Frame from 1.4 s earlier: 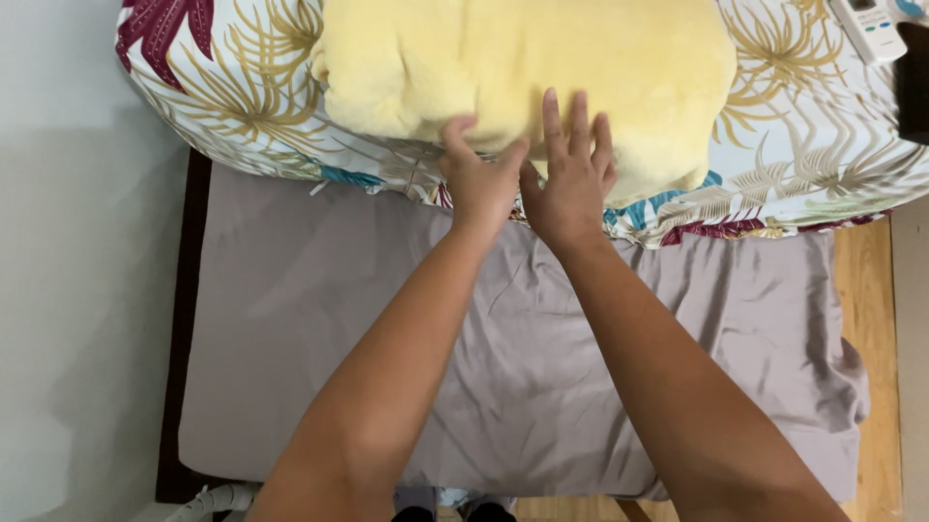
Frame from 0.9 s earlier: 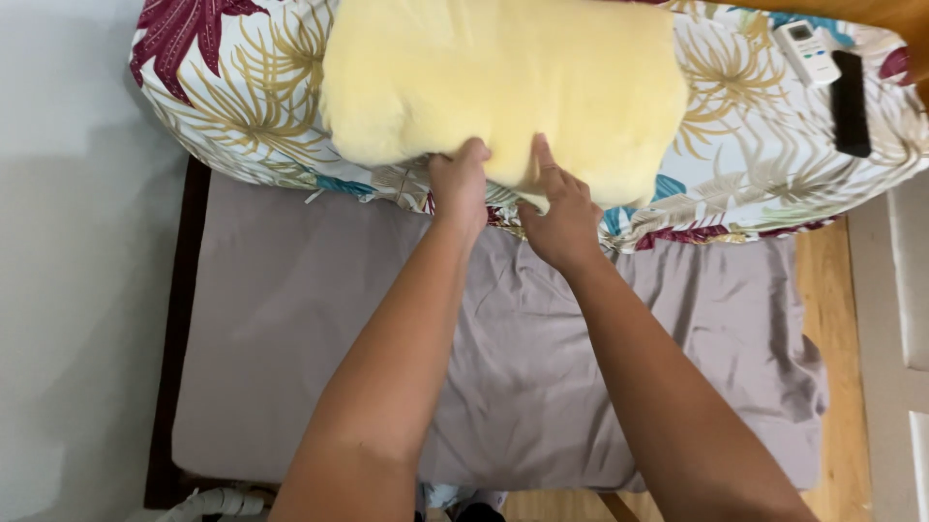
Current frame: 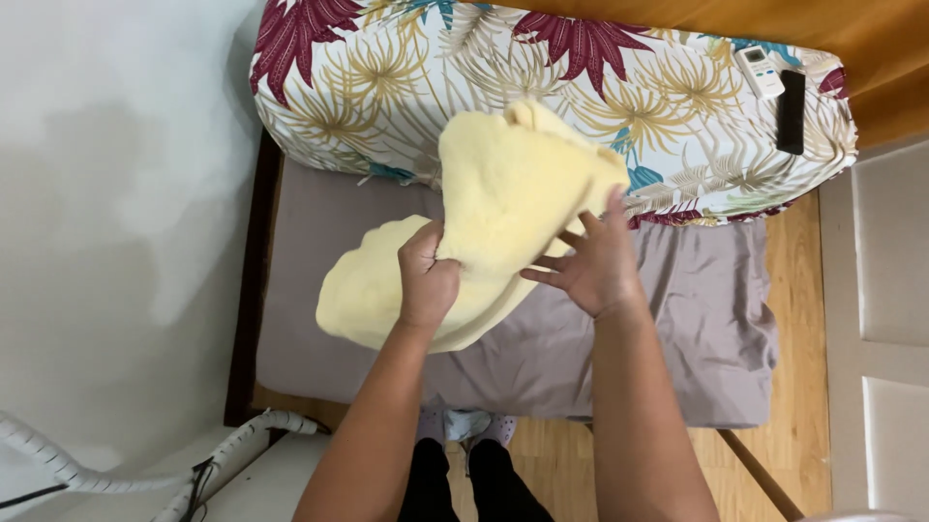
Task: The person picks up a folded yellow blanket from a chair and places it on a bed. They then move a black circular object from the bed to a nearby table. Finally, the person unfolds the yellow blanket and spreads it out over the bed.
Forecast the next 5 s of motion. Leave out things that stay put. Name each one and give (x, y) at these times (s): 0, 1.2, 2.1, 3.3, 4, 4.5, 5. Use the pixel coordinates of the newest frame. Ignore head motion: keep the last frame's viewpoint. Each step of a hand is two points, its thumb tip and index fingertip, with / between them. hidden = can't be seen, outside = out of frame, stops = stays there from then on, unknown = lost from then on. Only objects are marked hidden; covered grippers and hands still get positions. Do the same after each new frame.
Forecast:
yellow fleece blanket: (491, 225) (575, 209) (513, 169) (537, 230) (518, 246) (588, 220) (551, 292)
left hand: (450, 256)/(467, 228) (478, 251)/(445, 188) (494, 147)/(509, 112) (541, 217)/(530, 196) (454, 201)/(463, 198) (338, 161)/(312, 129) (565, 287)/(581, 210)
right hand: (625, 184)/(573, 205) (606, 229)/(610, 196) (624, 264)/(606, 199) (545, 322)/(526, 271) (604, 243)/(619, 225) (797, 254)/(895, 201) (606, 256)/(614, 233)

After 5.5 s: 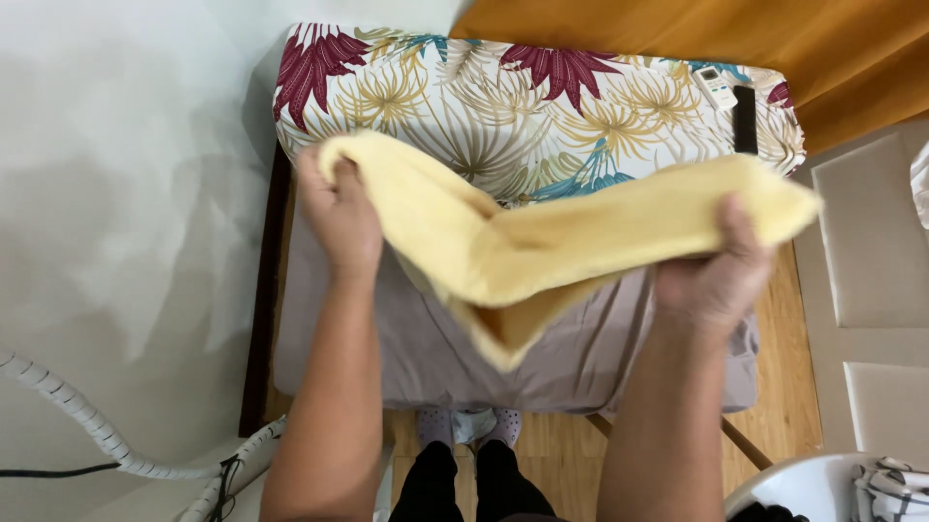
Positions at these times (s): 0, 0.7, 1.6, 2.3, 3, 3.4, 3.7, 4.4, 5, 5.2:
yellow fleece blanket: (523, 246) (463, 279) (500, 257) (483, 250) (531, 215) (479, 292) (489, 287) (493, 267) (489, 267) (492, 274)
left hand: (346, 161)/(337, 142) (509, 254)/(504, 236) (494, 313)/(496, 278) (476, 216)/(476, 182) (455, 278)/(462, 245) (445, 203)/(483, 218) (437, 232)/(446, 207) (473, 231)/(489, 224) (490, 230)/(486, 223) (483, 243)/(486, 238)
right hand: (730, 203)/(732, 167) (539, 231)/(533, 223) (610, 216)/(605, 177) (509, 281)/(550, 203) (612, 168)/(628, 148) (528, 296)/(482, 271) (540, 302)/(496, 251) (479, 278)/(498, 248) (506, 248)/(499, 245) (499, 255)/(499, 257)

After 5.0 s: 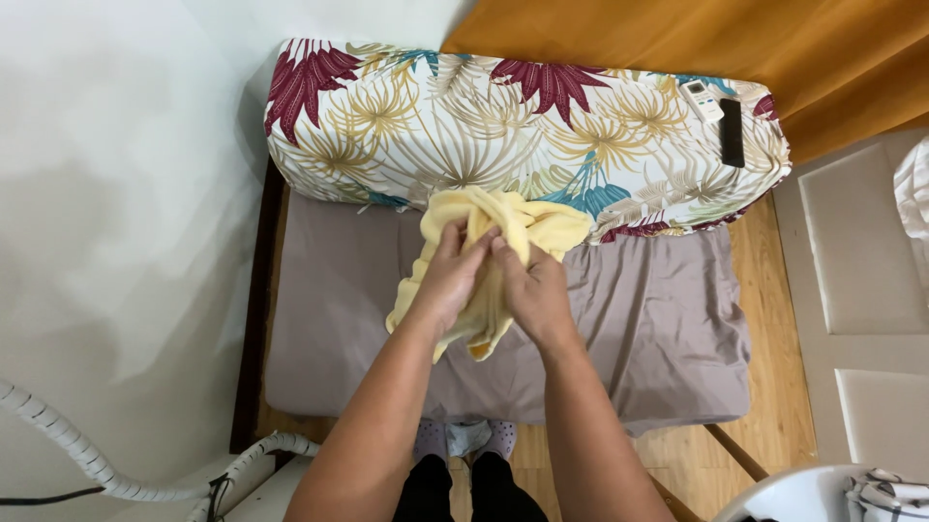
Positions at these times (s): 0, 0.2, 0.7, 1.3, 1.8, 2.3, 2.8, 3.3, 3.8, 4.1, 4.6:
yellow fleece blanket: (488, 264) (490, 271) (504, 235) (499, 269) (475, 243) (508, 261) (503, 256) (505, 255) (501, 247) (487, 248) (477, 274)
left hand: (488, 227)/(484, 219) (481, 240)/(484, 236) (305, 178)/(308, 178) (223, 191)/(219, 183) (499, 249)/(494, 250) (519, 272)/(516, 214) (512, 270)/(448, 185) (504, 269)/(458, 194) (484, 261)/(455, 195) (455, 266)/(432, 204) (441, 268)/(399, 205)
right hand: (505, 245)/(498, 242) (498, 252)/(498, 254) (728, 207)/(701, 181) (792, 208)/(801, 179) (483, 271)/(505, 191) (534, 249)/(520, 223) (523, 274)/(509, 248) (517, 278)/(504, 247) (491, 270)/(482, 240) (463, 274)/(453, 239) (446, 275)/(436, 247)

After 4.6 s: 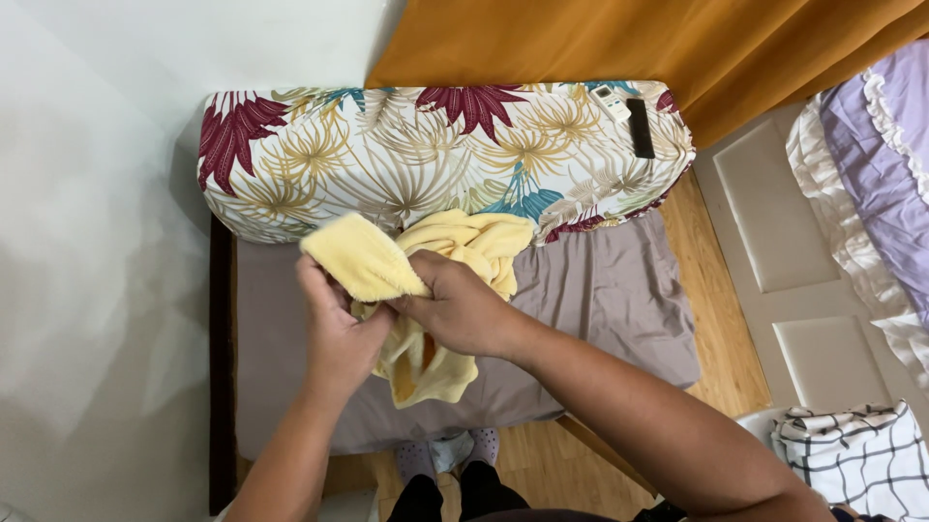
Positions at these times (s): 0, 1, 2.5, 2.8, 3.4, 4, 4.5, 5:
yellow fleece blanket: (424, 297) (439, 312) (423, 305) (412, 301) (388, 322) (376, 286) (346, 297) (370, 293)
left hand: (390, 297)/(339, 244) (398, 295)/(389, 280) (395, 264)/(388, 248) (378, 263)/(363, 247) (354, 258)/(358, 234) (278, 226)/(277, 196) (225, 216)/(217, 178) (243, 226)/(230, 183)
right hand: (392, 303)/(379, 278) (466, 263)/(461, 243) (448, 282)/(446, 275) (447, 248)/(443, 255) (336, 286)/(377, 221) (421, 246)/(417, 249) (407, 298)/(400, 250) (449, 261)/(430, 253)

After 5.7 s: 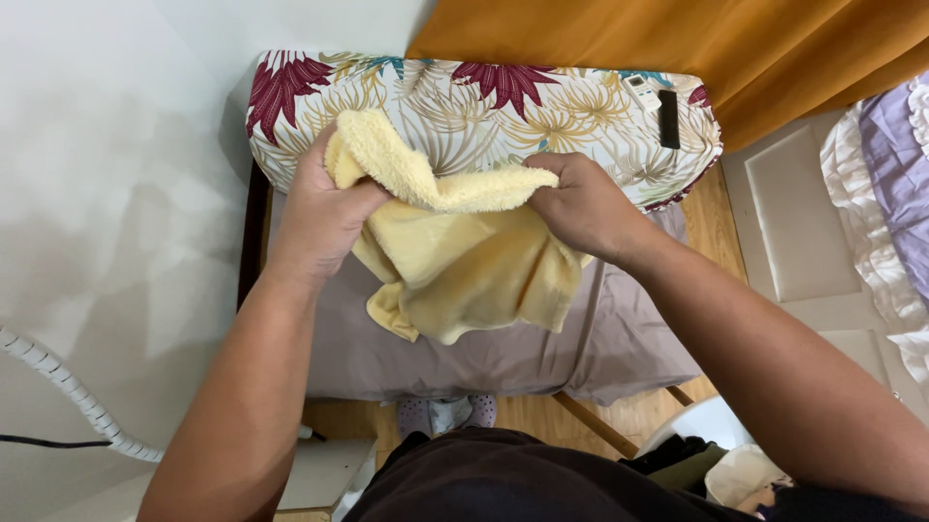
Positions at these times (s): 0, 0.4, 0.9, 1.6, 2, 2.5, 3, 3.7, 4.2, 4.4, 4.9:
yellow fleece blanket: (457, 239) (457, 226) (494, 196) (461, 233) (457, 205) (466, 164) (461, 207) (420, 189) (427, 174) (446, 161) (508, 129)
left hand: (400, 177)/(389, 126) (384, 147)/(385, 125) (376, 221)/(355, 208) (470, 136)/(465, 113) (443, 185)/(440, 127) (409, 103)/(398, 93) (475, 195)/(475, 154) (362, 89)/(333, 47) (404, 91)/(378, 39) (384, 88)/(369, 46) (449, 183)/(425, 127)
right hand: (527, 193)/(503, 189) (520, 178)/(501, 180) (600, 51)/(579, 63) (437, 183)/(432, 126) (467, 97)/(460, 88) (515, 92)/(517, 62) (473, 168)/(482, 85) (550, 103)/(554, 126) (482, 200)/(478, 176) (553, 89)/(535, 58) outside

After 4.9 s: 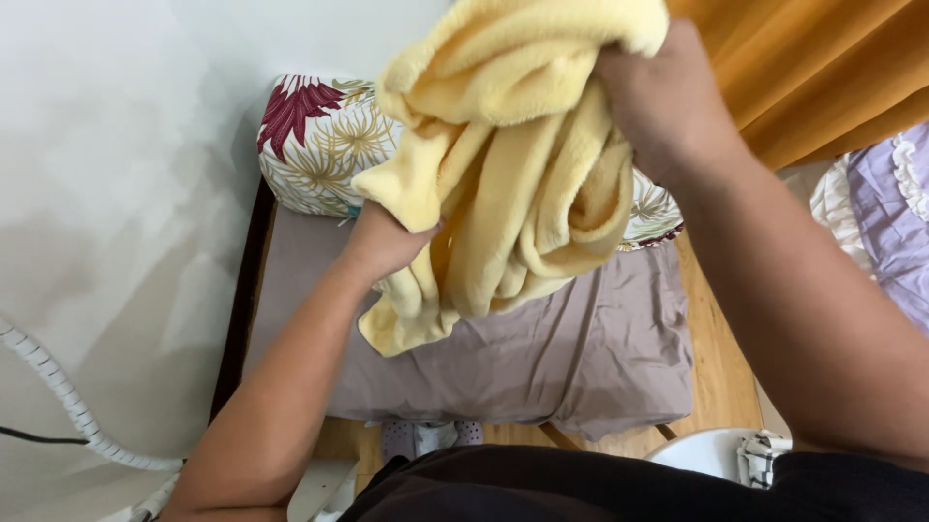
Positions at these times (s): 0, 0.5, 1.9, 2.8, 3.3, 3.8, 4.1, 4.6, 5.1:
yellow fleece blanket: (501, 174) (472, 232) (525, 131) (506, 46) (526, 113) (514, 119) (511, 131) (518, 142) (499, 171)
left hand: (447, 222)/(428, 174) (422, 204)/(413, 178) (339, 94)/(359, 99) outside outside (373, 10)/(382, 18) (378, 18)/(393, 27) (386, 0)/outside (391, 37)/(375, 5)
right hand: (587, 54)/(567, 30) (525, 176)/(518, 160) outside (706, 22)/outside (682, 39)/outside (650, 37)/(656, 2) (622, 34)/(640, 5) (607, 41)/(638, 11) (616, 61)/(623, 52)

